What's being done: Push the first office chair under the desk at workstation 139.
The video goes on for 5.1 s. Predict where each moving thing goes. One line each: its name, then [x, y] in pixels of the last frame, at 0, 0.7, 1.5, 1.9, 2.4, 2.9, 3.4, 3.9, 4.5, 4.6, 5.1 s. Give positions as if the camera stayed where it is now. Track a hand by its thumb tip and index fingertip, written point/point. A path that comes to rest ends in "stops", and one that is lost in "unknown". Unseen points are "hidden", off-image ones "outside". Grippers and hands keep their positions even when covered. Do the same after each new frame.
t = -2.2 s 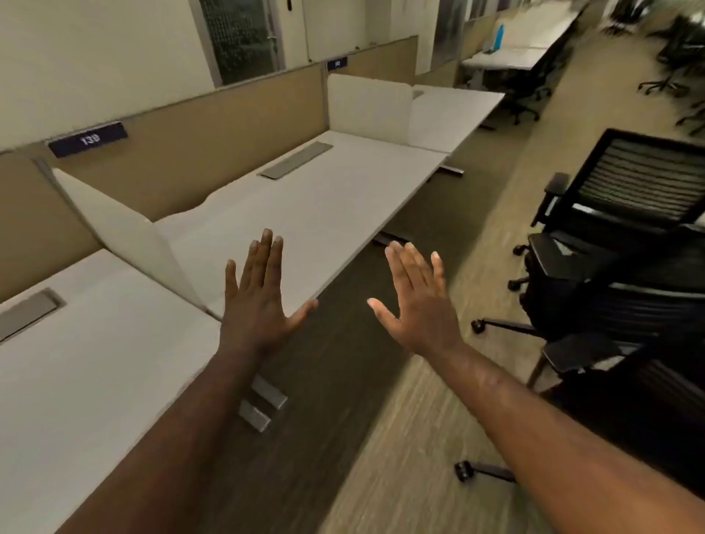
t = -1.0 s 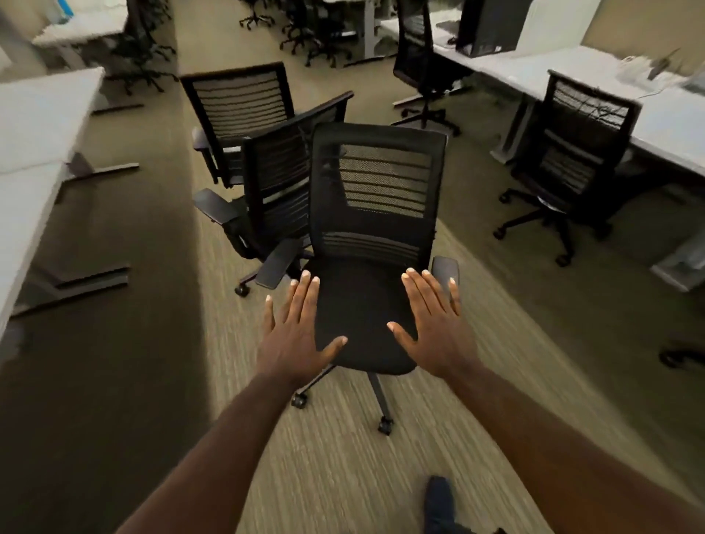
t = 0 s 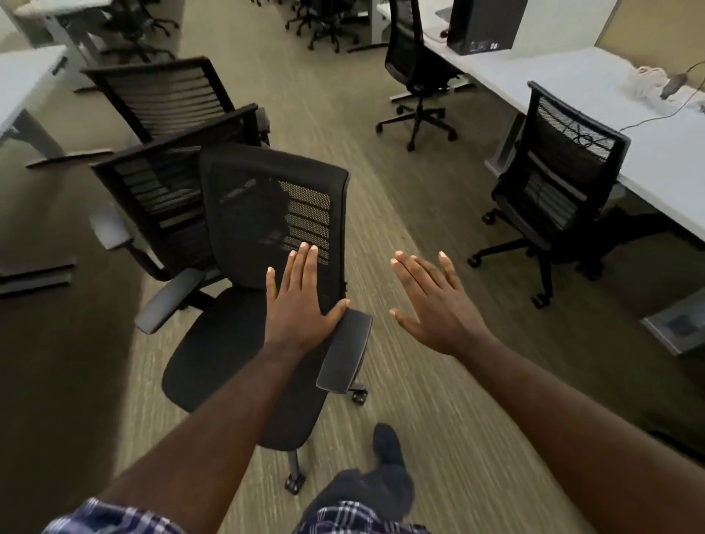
black mesh office chair: [264, 308] [264, 308] [264, 308] [263, 310] [259, 321] [264, 337] [257, 352] [244, 376] [216, 427] [209, 444] [171, 524]
left hand: [346, 297]/[309, 246] [343, 172]/[298, 149] [322, 159]/[284, 155] [323, 154]/[278, 155] [324, 165]/[273, 174] [323, 168]/[279, 183] [303, 188]/[279, 209] [283, 211]/[284, 245] [248, 267]/[248, 311] [238, 280]/[239, 325] [173, 374]/[168, 439]
right hand: [394, 311]/[397, 258] [380, 182]/[374, 145] [347, 139]/[326, 111] [303, 145]/[274, 123] [261, 161]/[233, 161] [250, 169]/[233, 175] [244, 183]/[226, 187] [234, 216]/[211, 220] [195, 267]/[169, 271] [186, 280]/[159, 285] [133, 343]/[93, 378]

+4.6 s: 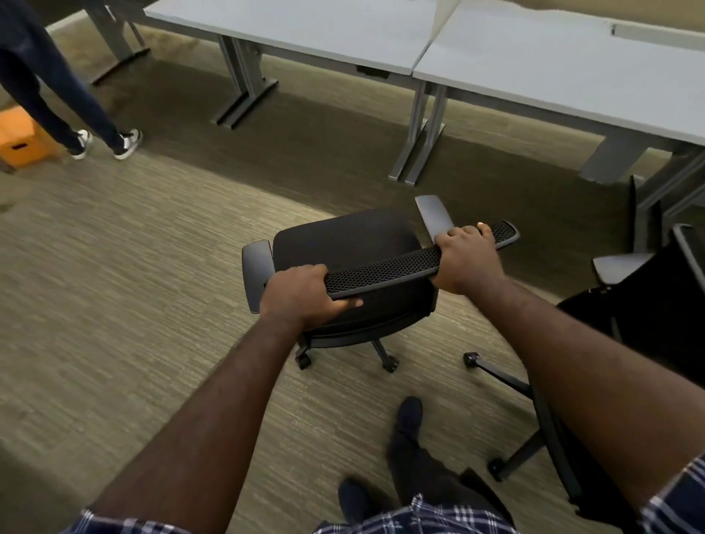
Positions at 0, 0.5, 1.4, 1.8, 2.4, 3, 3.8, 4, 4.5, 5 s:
black mesh office chair: [358, 281] [333, 229] [267, 148] [243, 116] [219, 72] [188, 43] [179, 10] [175, 6] outside outside
left hand: [363, 300]/[326, 283] [315, 221]/[286, 211] [235, 116]/[218, 116] [209, 83]/[196, 84] [182, 43]/[173, 47] [152, 20]/[146, 20] outside outside outside outside
right hand: [425, 272]/[437, 250] [358, 204]/[370, 189] [281, 96]/[306, 100] [251, 66]/[279, 72] [221, 31]/[248, 35] [184, 7]/[214, 14] outside outside outside outside

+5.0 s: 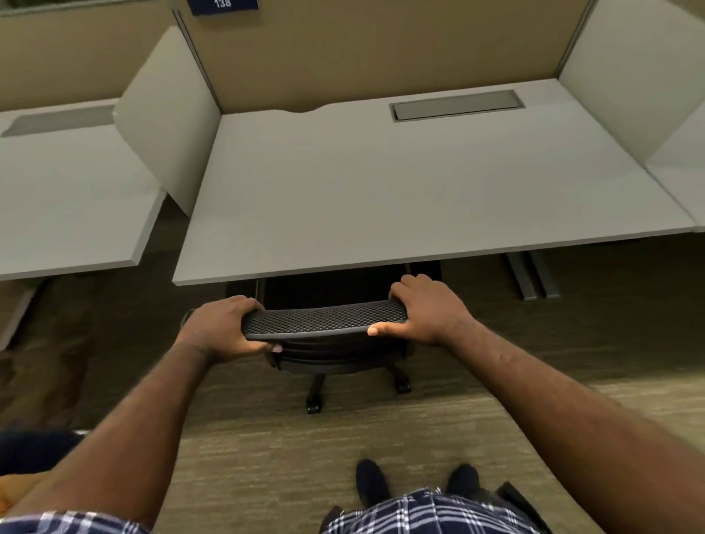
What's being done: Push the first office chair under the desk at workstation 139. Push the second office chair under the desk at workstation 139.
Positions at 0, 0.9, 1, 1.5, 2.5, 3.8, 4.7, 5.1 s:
black mesh office chair: [336, 333] [548, 324] stops
left hand: [279, 347]/[268, 315] outside outside outside unknown
right hand: [369, 329]/[396, 302] outside outside outside unknown

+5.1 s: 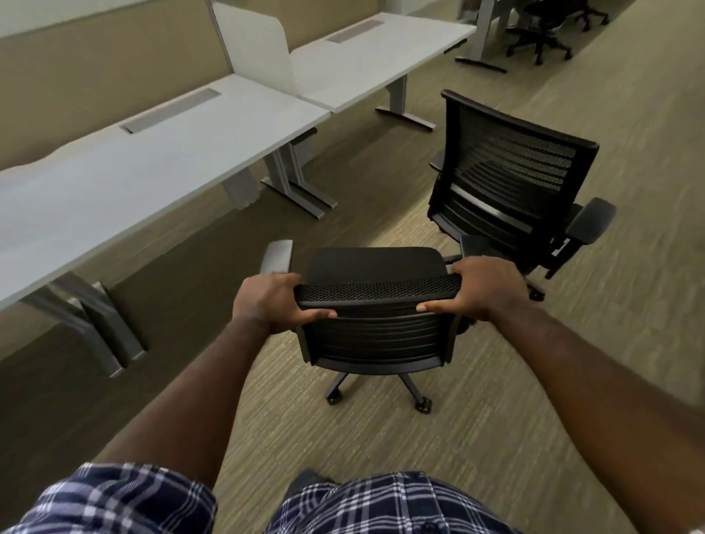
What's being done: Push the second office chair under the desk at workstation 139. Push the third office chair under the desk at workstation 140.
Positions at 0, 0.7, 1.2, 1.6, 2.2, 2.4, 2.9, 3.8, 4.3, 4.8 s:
black mesh office chair: [377, 316] [282, 313] [221, 305] [184, 292] [147, 270] [138, 265] [108, 254] [84, 241] [75, 228] [122, 211]
left hand: [333, 312]/[301, 299] [212, 311]/[181, 304] [138, 303]/[111, 302] [103, 289]/[76, 294] [72, 266]/[39, 278] [63, 264]/[33, 273] [32, 248]/[11, 260] [26, 241]/outside [42, 218]/[35, 215] [182, 162]/[188, 146]
right hand: [412, 305]/[448, 284] [286, 293]/[333, 269] [212, 274]/[258, 250] [173, 251]/[214, 229] [136, 224]/[173, 208] [128, 220]/[164, 204] [102, 211]/[140, 197] [88, 199]/[126, 189] [104, 186]/[127, 165] [238, 166]/[268, 160]

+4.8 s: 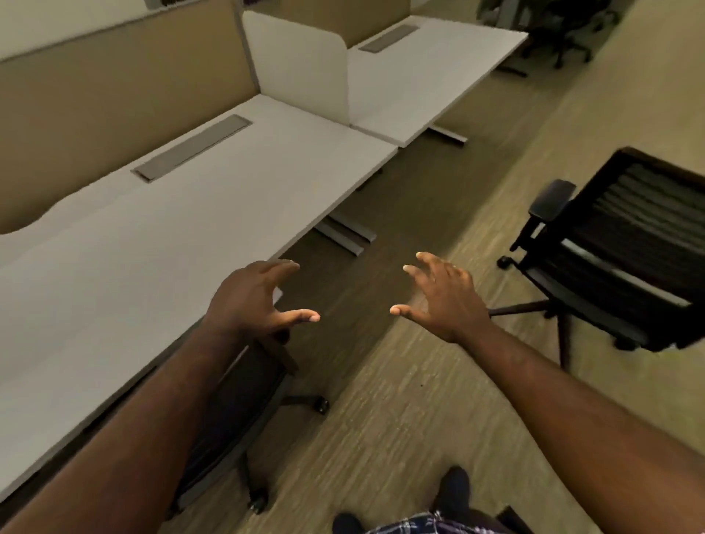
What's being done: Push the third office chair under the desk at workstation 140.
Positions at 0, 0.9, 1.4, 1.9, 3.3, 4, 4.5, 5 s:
black mesh office chair: [617, 259] [617, 259] [638, 262] [641, 255] [589, 187] [546, 140] [533, 112] [518, 98]
left hand: [328, 314]/[307, 264] [668, 221]/[668, 176] [698, 187]/[694, 155] [700, 179]/[659, 170] [637, 133]/[596, 132] [583, 91]/[549, 97] [569, 73]/[541, 79] [548, 57]/[519, 68]
right hand: [400, 302]/[415, 269] outside outside outside [699, 131]/outside [624, 84]/[638, 82] [602, 59]/[598, 60] [571, 46]/[566, 44]

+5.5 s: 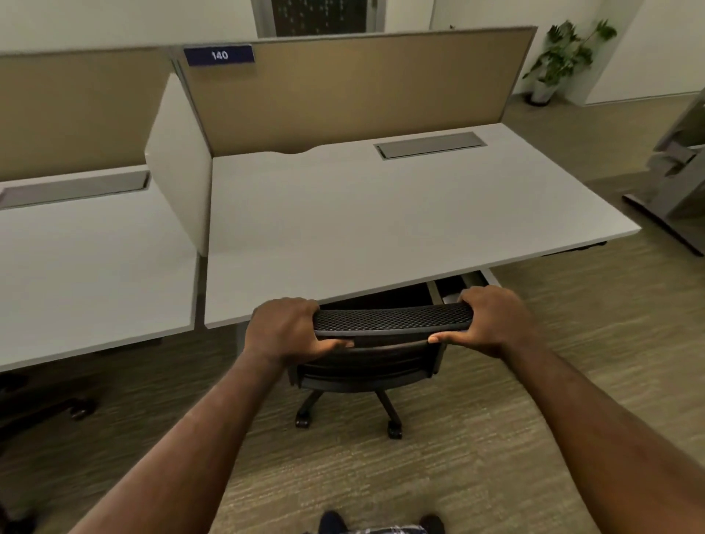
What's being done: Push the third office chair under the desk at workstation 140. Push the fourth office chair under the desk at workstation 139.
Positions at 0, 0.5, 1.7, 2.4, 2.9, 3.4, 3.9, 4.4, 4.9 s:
black mesh office chair: [369, 347] [432, 318] [503, 270] [516, 286] [489, 313] [489, 313] hidden hidden hidden
left hand: [351, 342]/[314, 323] [406, 314]/[362, 301] [501, 269]/[452, 264] [470, 275]/[434, 249] [273, 422]/[239, 389] outside outside outside unknown
right hand: [429, 337]/[463, 314] [480, 310]/[506, 292] [559, 255]/[560, 240] [535, 270]/[528, 228] [371, 359]/[368, 298] outside/[100, 468] outside outside outside

